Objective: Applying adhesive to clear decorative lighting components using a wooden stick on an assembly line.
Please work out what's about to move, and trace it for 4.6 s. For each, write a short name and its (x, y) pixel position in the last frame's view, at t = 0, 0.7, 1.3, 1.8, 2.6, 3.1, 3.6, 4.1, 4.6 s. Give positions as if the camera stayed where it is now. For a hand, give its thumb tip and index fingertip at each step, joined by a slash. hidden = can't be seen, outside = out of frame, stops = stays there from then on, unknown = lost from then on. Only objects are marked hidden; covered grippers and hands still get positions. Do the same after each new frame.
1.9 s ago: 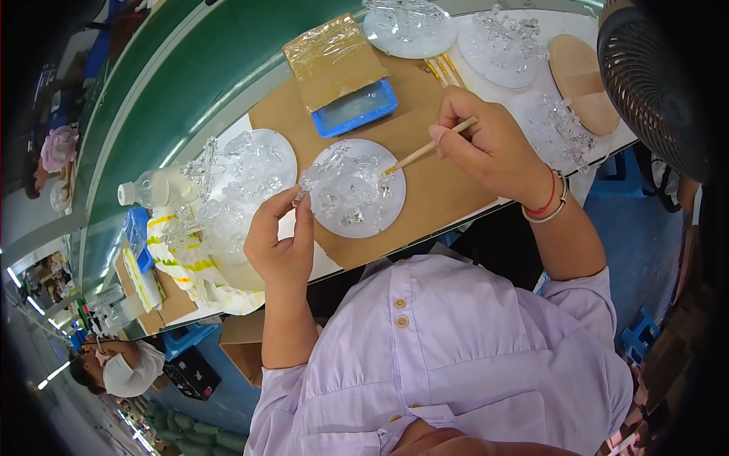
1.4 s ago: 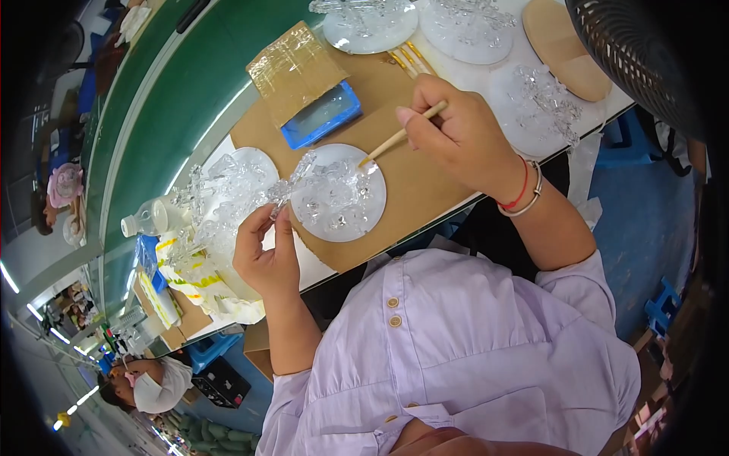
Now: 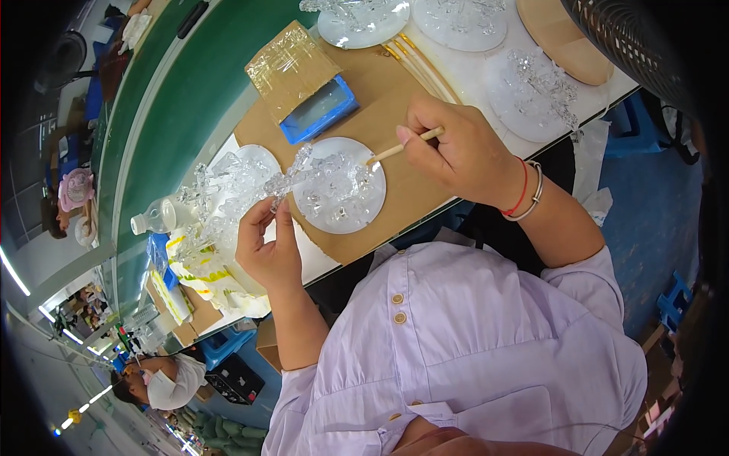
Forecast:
wooden-handled glue brush: (401, 147) (425, 196) (426, 212) (415, 225) (422, 195) (445, 201) (424, 200) (431, 204) (429, 191)
clear cross ornament on round base: hidden (334, 187) (337, 191) (337, 191) (337, 191) (336, 201) (340, 204) stops
right hand: (404, 132)/(421, 136) (434, 200)/(448, 207) (438, 216)/(449, 223) (429, 225)/(440, 231) (430, 187)/(444, 196) (461, 202)/(466, 200) (438, 202)/(441, 198) (445, 201)/(450, 197) (443, 193)/(448, 190)

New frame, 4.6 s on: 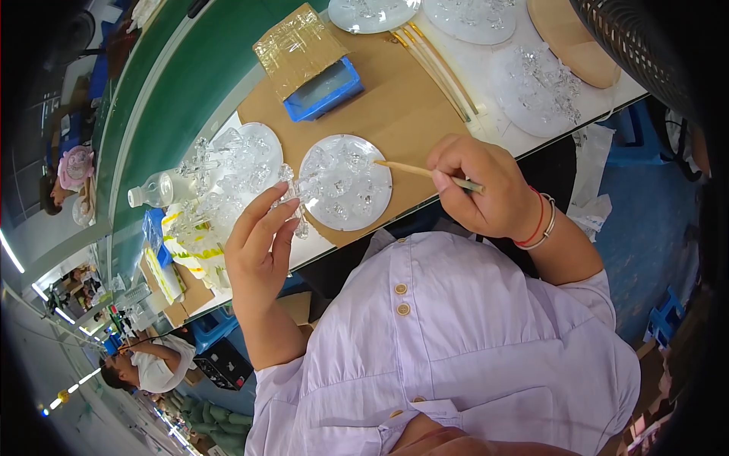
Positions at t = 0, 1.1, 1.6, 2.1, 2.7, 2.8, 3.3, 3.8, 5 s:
wooden-handled glue brush: (428, 173) (463, 77) (359, 68) (463, 158) (441, 164) (441, 162) (435, 167) (432, 184) (426, 204)
left hand: (291, 217)/(293, 200) (299, 208)/(291, 190) (305, 204)/(290, 190) (300, 203)/(284, 187) (299, 206)/(283, 190) unknown
right hand: (442, 177)/(448, 173) (501, 69)/(501, 73) (356, 62)/(371, 58) (497, 141)/(502, 146) (461, 154)/(465, 155) (459, 151)/(464, 155) (451, 161)/(456, 163) (443, 182)/(448, 184) (435, 203)/(441, 203)

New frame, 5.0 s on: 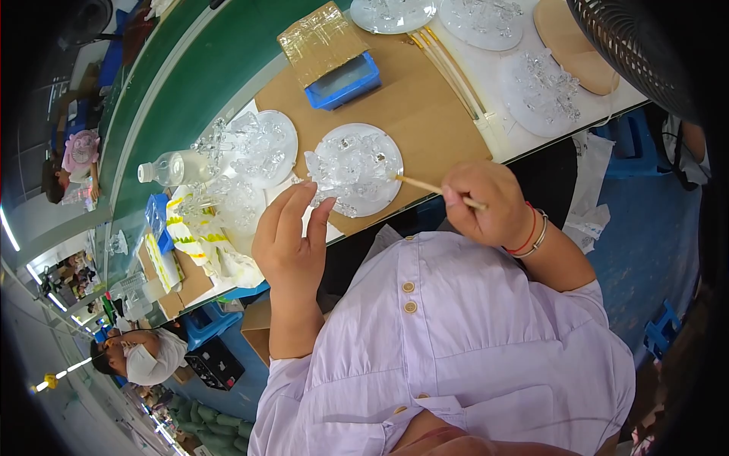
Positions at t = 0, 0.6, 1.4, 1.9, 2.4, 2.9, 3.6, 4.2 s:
wooden-handled glue brush: (439, 190) (435, 182) (437, 195) (476, 166) (486, 150) (372, 59) (440, 135) (427, 172)
clear cross ornament on round base: (354, 171) (351, 170) (352, 171) (375, 163) (375, 159) (342, 165) stops
left hand: (326, 200)/(311, 186) (331, 204)/(313, 188) (332, 203)/(316, 187) (376, 193)/(362, 182) (370, 194)/(359, 180) (351, 193)/(333, 176) (340, 201)/(328, 189) (340, 199)/(327, 190)
right hand: (447, 190)/(452, 190) (446, 178)/(451, 181) (447, 191)/(451, 193) (494, 171)/(497, 168) (506, 154)/(510, 153) (372, 53)/(385, 50) (458, 126)/(462, 131) (440, 165)/(446, 169)

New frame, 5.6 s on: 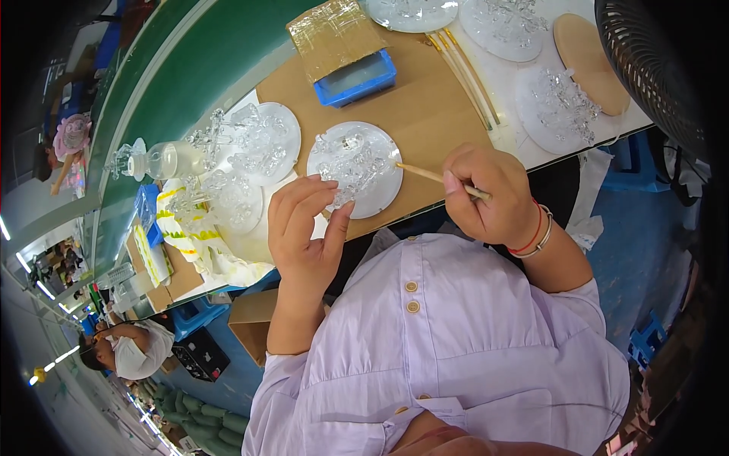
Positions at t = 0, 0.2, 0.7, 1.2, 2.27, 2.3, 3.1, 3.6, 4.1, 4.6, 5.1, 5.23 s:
wooden-handled glue brush: (441, 179) (439, 170) (440, 187) (429, 190) (466, 173) (464, 170) (446, 204) (460, 191) (468, 178) (468, 191) (454, 211) (451, 221)
clear cross ornament on round base: (353, 169) (353, 170) (354, 170) (353, 170) (373, 161) (373, 161) (373, 160) (373, 162) (373, 161) (374, 164) stops
left hand: (345, 204)/(336, 194) (346, 203)/(336, 194) (346, 204)/(333, 192) (341, 221)/(324, 188) (384, 213)/(357, 175) (382, 213)/(355, 175) (371, 203)/(357, 181) (370, 198)/(360, 181) (370, 197)/(358, 183) unknown
right hand: (452, 173)/(458, 177) (452, 166)/(457, 171) (452, 183)/(455, 186) (439, 186)/(445, 190) (477, 171)/(483, 173) (477, 170)/(483, 171) (460, 205)/(464, 206) (473, 193)/(477, 192) (478, 175)/(484, 177) (478, 191)/(484, 193) (465, 215)/(467, 213) (463, 220)/(466, 218)

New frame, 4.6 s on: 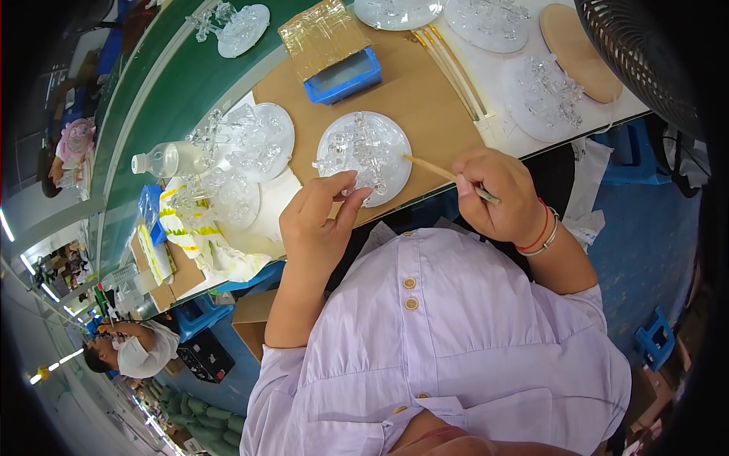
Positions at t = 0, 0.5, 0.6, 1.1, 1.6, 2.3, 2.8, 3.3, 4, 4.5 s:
wooden-handled glue brush: (452, 178) (439, 199) (437, 208) (430, 190) (454, 184) (485, 168) (497, 145) (514, 140) (456, 197) (452, 200)
clear cross ornament on round base: (236, 28) (236, 28) (236, 28) (236, 28) (236, 28) (192, 180) (190, 267) (187, 277) (186, 285) (186, 285)
right hand: (462, 177)/(467, 179) (451, 202)/(452, 200) (450, 207)/(451, 205) (440, 190)/(442, 188) (469, 187)/(471, 183) (511, 175)/(515, 176) (548, 157)/(545, 149) (562, 169)/(544, 148) (468, 202)/(471, 198) (462, 203)/(464, 203)

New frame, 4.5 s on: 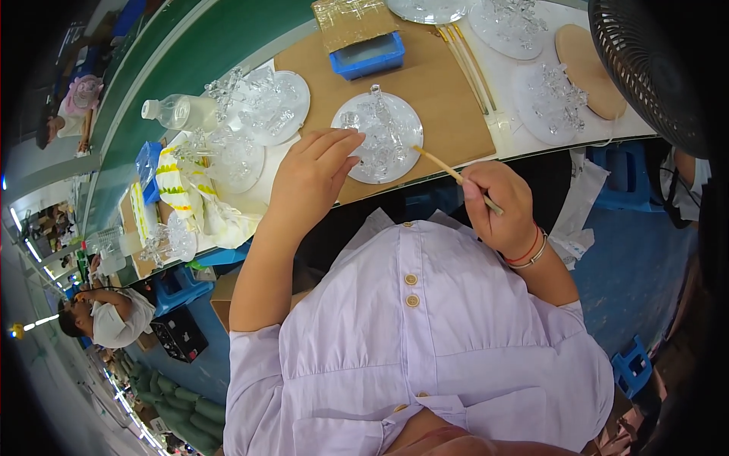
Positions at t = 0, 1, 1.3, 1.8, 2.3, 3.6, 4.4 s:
wooden-handled glue brush: (458, 178) (471, 182) (472, 183) (472, 187) (470, 187) (485, 73) (445, 60)
clear cross ornament on round base: (377, 136) (392, 129) (393, 129) (403, 133) (400, 130) outside outside
clear cross ornament on round base: (267, 105) (267, 105) (267, 105) (267, 105) (267, 105) (267, 105) (336, 137)
left hand: (354, 161)/(363, 139) (406, 154)/(399, 143) (404, 154)/(398, 144) (387, 122)/(387, 92) (385, 114)/(392, 93) (249, 47)/(233, 33) (312, 123)/(302, 108)
right hand: (467, 182)/(469, 182) (483, 185)/(487, 184) (481, 185)/(486, 185) (486, 185)/(488, 185) (485, 186)/(488, 188) (512, 128)/(515, 110) (475, 52)/(477, 49)

